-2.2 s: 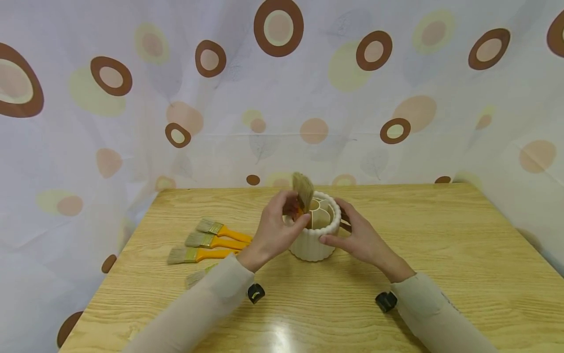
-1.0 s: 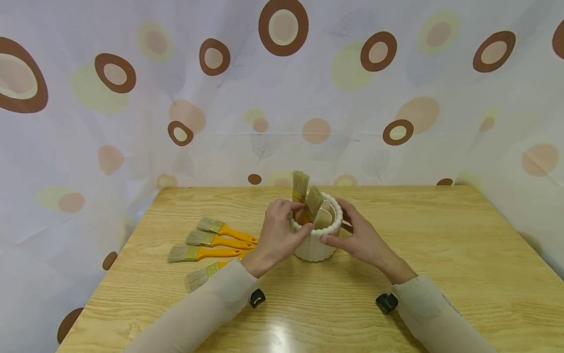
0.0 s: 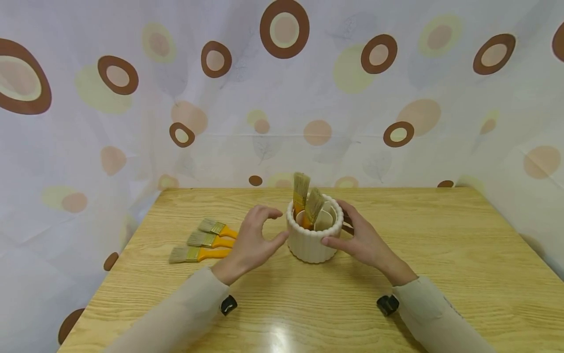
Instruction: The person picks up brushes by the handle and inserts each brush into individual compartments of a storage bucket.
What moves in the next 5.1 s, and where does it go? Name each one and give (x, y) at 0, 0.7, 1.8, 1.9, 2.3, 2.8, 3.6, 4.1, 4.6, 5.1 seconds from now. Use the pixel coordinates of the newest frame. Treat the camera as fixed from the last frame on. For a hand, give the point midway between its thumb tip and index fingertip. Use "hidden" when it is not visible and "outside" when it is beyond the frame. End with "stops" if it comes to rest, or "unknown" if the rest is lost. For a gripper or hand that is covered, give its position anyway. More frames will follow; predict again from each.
orange-handled paintbrush: (218, 267) (218, 267) (218, 267) (218, 267) (223, 267) (224, 268) (228, 275) (232, 279) (240, 285) (242, 285)
left hand: (292, 223) (275, 238) (248, 258) (247, 259) (244, 263) (244, 263) (250, 263) (252, 270) (258, 268) (253, 276)

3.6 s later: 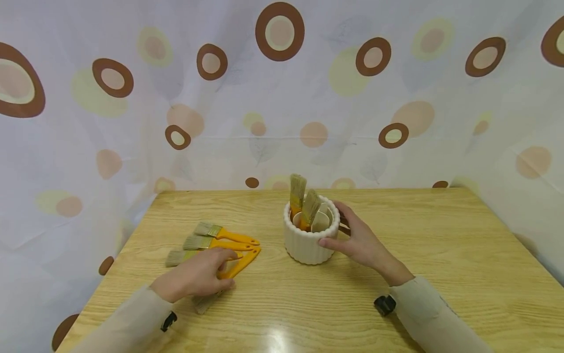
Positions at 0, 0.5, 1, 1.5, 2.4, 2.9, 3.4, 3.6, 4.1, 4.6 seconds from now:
orange-handled paintbrush: (225, 277) (229, 281) (236, 286) (240, 286) (265, 294) (273, 298) (276, 300) stops
left hand: (247, 265) (249, 272) (255, 270) (250, 278) (272, 289) (283, 296) (287, 300) (288, 300) (291, 304) (292, 304)

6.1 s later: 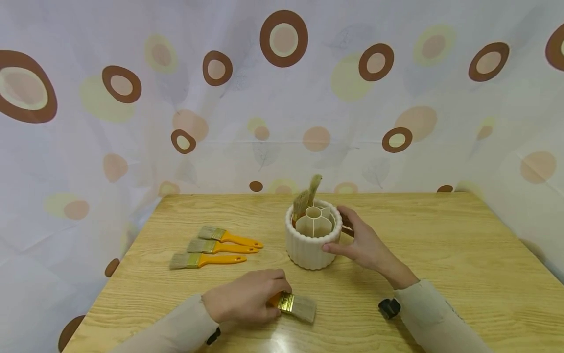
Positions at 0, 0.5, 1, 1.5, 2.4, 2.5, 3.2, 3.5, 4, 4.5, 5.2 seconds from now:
orange-handled paintbrush: (278, 300) (272, 282) (275, 266) (283, 245) (294, 211) (296, 208) (294, 190) (295, 193) (299, 205) (298, 212) (300, 220)
left hand: (291, 298) (287, 280) (293, 265) (300, 243) (307, 206) (308, 203) (302, 184) (302, 186) (305, 197) (306, 207) (307, 219)

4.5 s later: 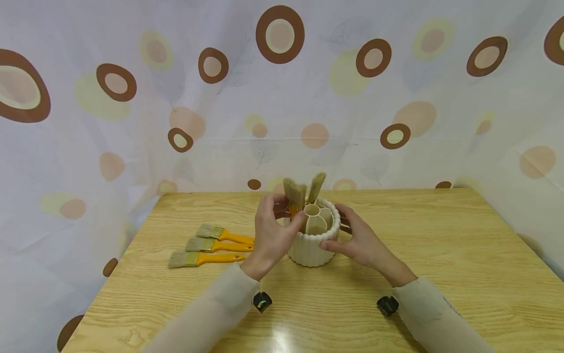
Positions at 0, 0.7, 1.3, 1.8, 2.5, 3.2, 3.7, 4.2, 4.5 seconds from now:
left hand: (304, 205) (304, 217) (306, 220) (303, 222) (296, 226) (285, 233) (274, 237) (261, 239) (256, 240)

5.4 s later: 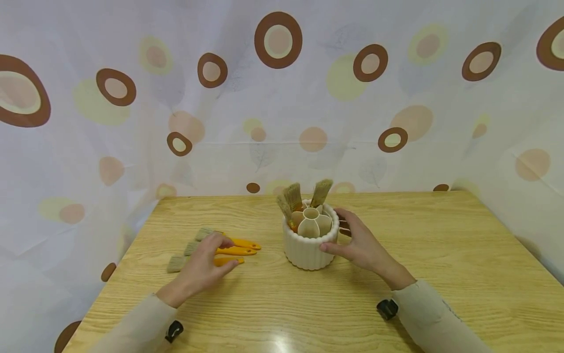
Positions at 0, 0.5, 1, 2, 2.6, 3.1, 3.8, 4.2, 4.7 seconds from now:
orange-handled paintbrush: (203, 263) (203, 263) (204, 261) (204, 262) (206, 269) (207, 275) (207, 280) (210, 284) (211, 285)
left hand: (244, 251) (236, 257) (227, 259) (224, 259) (225, 263) (229, 266) (223, 276) (228, 275) (222, 278)

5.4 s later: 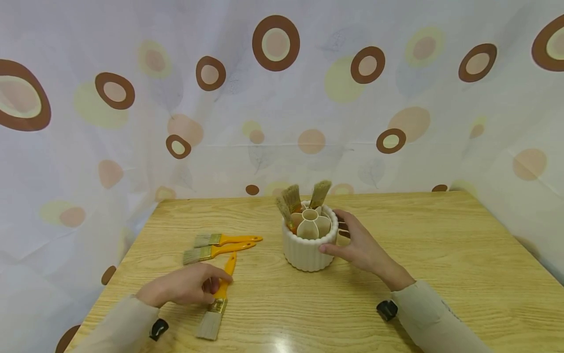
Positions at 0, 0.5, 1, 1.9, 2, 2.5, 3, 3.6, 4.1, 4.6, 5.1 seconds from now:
orange-handled paintbrush: (220, 295) (225, 297) (238, 295) (247, 294) (247, 294) (248, 294) (248, 293) (250, 293) (252, 293) (251, 290) (251, 277)
left hand: (233, 285) (238, 291) (248, 291) (257, 293) (258, 293) (263, 292) (264, 293) (266, 293) (269, 293) (268, 289) (270, 276)

